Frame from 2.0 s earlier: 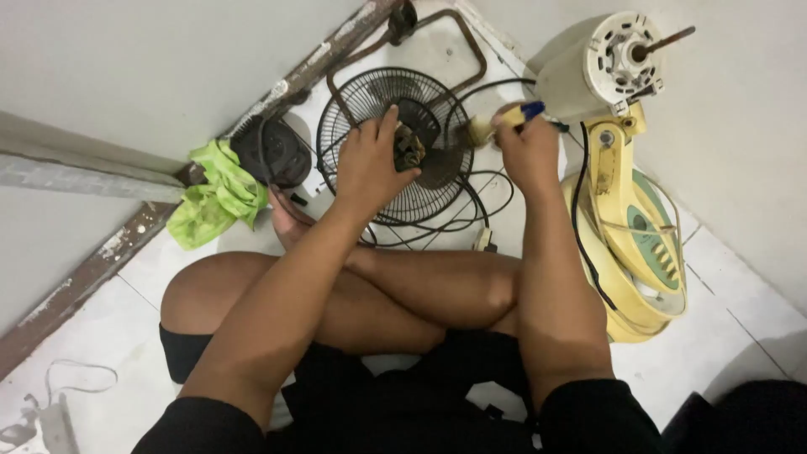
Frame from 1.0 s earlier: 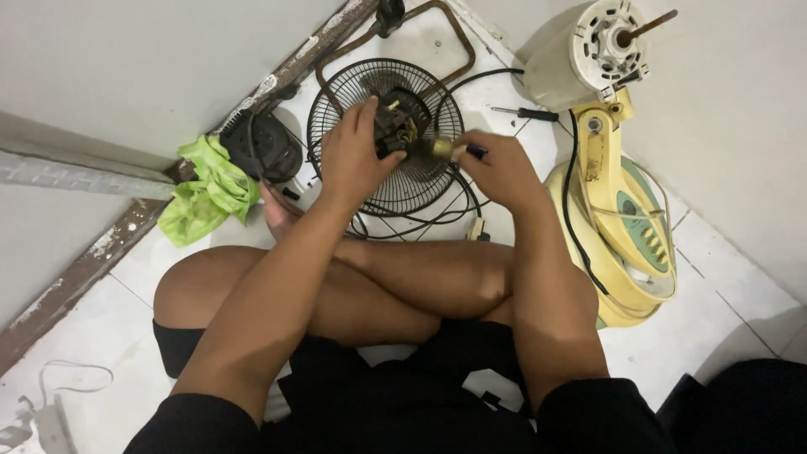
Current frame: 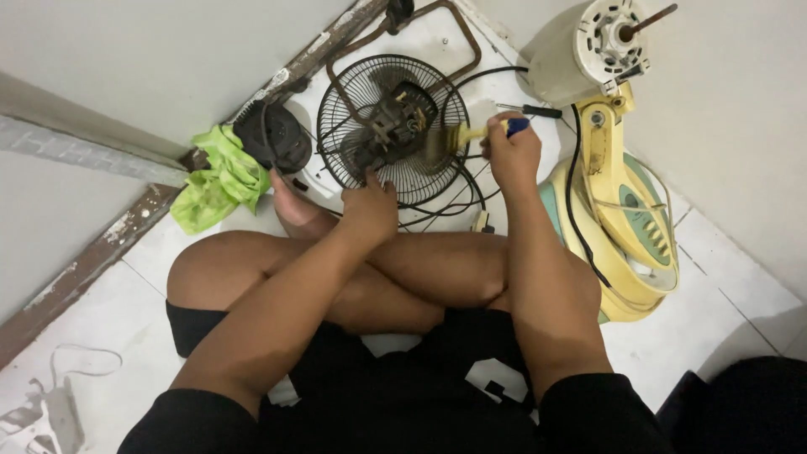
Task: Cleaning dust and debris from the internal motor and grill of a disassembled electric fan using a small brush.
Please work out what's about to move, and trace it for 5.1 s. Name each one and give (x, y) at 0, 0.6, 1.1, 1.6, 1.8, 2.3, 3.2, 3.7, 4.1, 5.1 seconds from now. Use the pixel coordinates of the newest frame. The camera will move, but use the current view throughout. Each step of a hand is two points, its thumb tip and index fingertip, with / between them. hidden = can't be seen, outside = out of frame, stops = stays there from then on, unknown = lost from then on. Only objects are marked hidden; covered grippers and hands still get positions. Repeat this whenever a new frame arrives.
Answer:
yellow paintbrush with blue handle tip: (479, 132) (493, 115) (499, 107) (492, 113) (476, 130) (475, 131) (474, 132) (494, 115) (484, 125) (464, 124)
left hand: (382, 212)/(384, 182) (383, 219)/(384, 184) (385, 217)/(384, 183) (369, 178)/(348, 176) (375, 172)/(351, 154) (388, 170)/(369, 151) (377, 168)/(366, 147) (363, 156)/(357, 139) stops
right hand: (495, 124)/(491, 124) (509, 112)/(506, 110) (501, 112)/(505, 104) (506, 112)/(504, 111) (496, 117)/(492, 117) (477, 126)/(477, 125) (476, 129)/(473, 128) (492, 113)/(492, 110) (484, 120)/(481, 121) (461, 121)/(459, 119)

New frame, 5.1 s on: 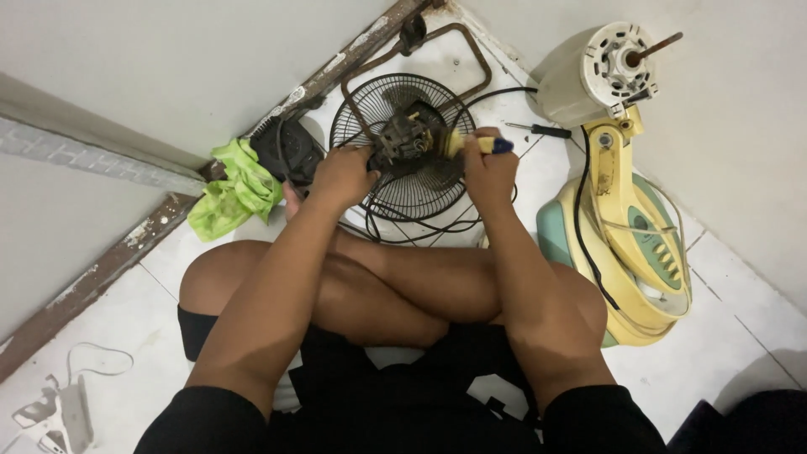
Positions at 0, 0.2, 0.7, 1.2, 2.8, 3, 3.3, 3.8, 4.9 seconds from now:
yellow paintbrush with blue handle tip: (472, 144) (464, 156) (468, 155) (467, 155) (465, 175) (486, 140) (467, 156) (480, 148) (480, 167)
right hand: (469, 141)/(467, 138) (461, 145)/(461, 148) (466, 146)/(466, 145) (464, 148)/(463, 150) (477, 156)/(481, 146) (481, 149)/(483, 142) (467, 158)/(468, 151) (479, 155)/(479, 147) (490, 162)/(484, 159)

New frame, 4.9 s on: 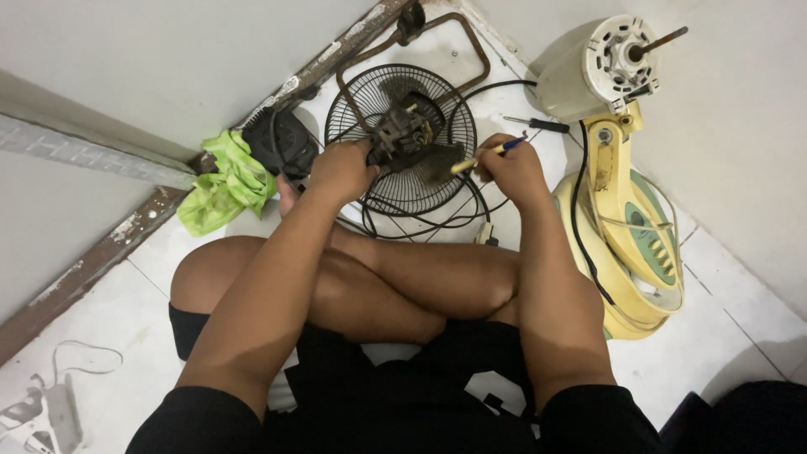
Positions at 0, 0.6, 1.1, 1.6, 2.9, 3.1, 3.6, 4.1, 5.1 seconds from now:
yellow paintbrush with blue handle tip: (478, 159) (484, 143) (499, 123) (504, 114) (481, 140) (493, 128) (474, 153) (466, 159) (484, 154)
right hand: (488, 154)/(482, 151) (476, 135)/(492, 145) (492, 130)/(496, 123) (501, 123)/(501, 116) (478, 141)/(478, 134) (495, 128)/(493, 123) (475, 150)/(470, 148) (468, 162)/(461, 154) (485, 157)/(480, 151)

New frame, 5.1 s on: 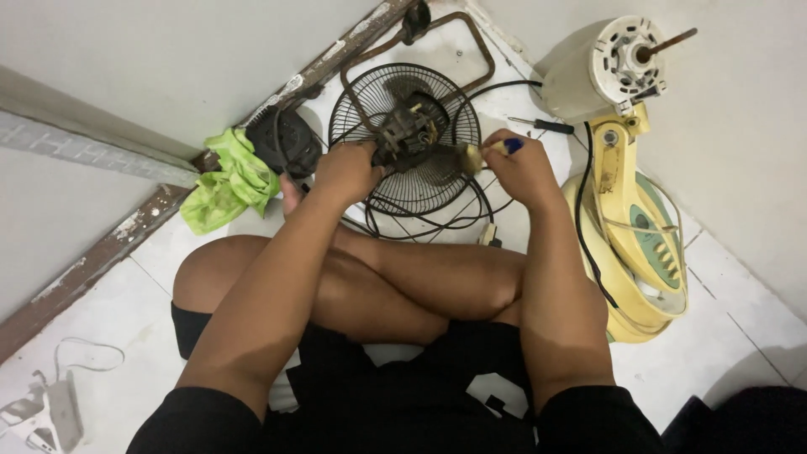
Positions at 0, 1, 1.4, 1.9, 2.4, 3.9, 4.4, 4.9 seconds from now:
yellow paintbrush with blue handle tip: (487, 154) (494, 160) (501, 149) (495, 141) (509, 128) (496, 138) (490, 147) (489, 152)
right hand: (488, 157)/(483, 151) (502, 150)/(495, 151) (507, 142)/(500, 142) (502, 136)/(498, 133) (505, 133)/(506, 130) (496, 136)/(495, 133) (499, 138)/(497, 137) (502, 138)/(501, 137)

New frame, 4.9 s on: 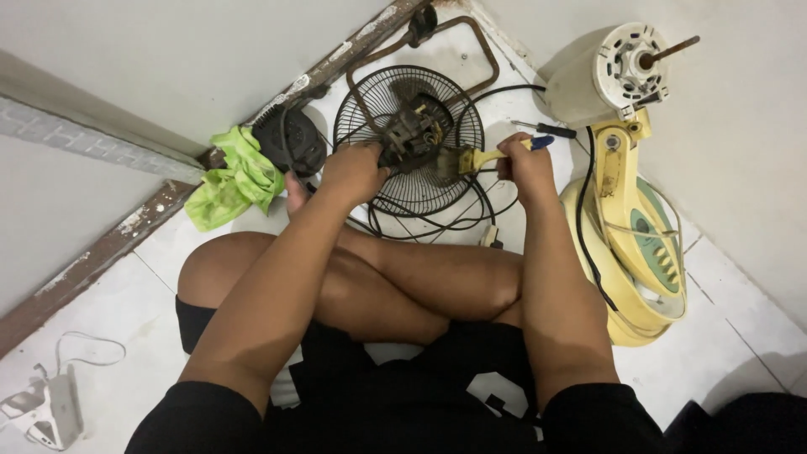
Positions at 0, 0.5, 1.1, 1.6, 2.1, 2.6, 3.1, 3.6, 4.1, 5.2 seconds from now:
yellow paintbrush with blue handle tip: (492, 155) (502, 139) (510, 127) (486, 155) (493, 148) (506, 129) (498, 133) (503, 131) (452, 122) (481, 111)
left hand: (382, 172)/(373, 155) (376, 162)/(370, 141) (386, 172)/(374, 138) stops
right hand: (504, 142)/(504, 141) (509, 135)/(507, 134) (520, 125)/(520, 123) (496, 143)/(494, 142) (507, 137)/(507, 134) (521, 127)/(517, 127) (510, 129)/(507, 126) (509, 130)/(504, 127) (464, 137)/(464, 129) (505, 111)/(498, 104)

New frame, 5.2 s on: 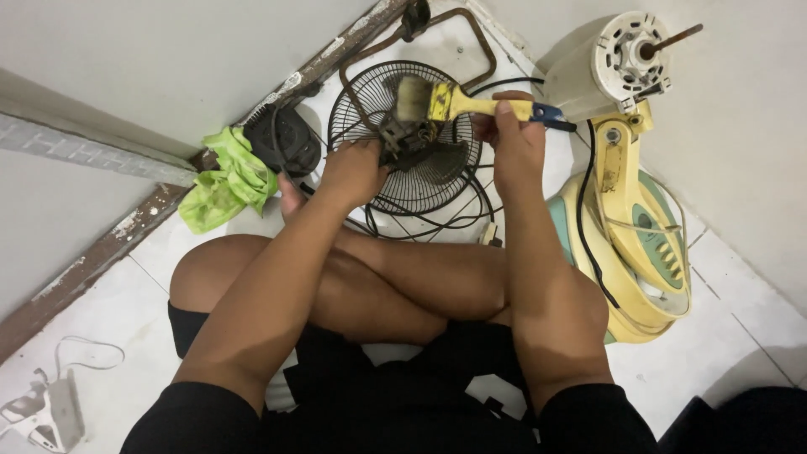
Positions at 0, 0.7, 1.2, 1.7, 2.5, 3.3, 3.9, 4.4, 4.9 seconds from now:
yellow paintbrush with blue handle tip: (477, 106) (443, 122) (427, 148) (433, 158) (464, 160) (470, 150) (480, 144) (500, 129) (507, 112)
right hand: (502, 105)/(495, 98) (452, 142)/(453, 130) (433, 151)/(432, 145) (439, 159)/(439, 154) (462, 164)/(459, 159) (476, 142)/(472, 139) (483, 145)/(477, 138) (505, 131)/(502, 127) (498, 131)/(493, 129)

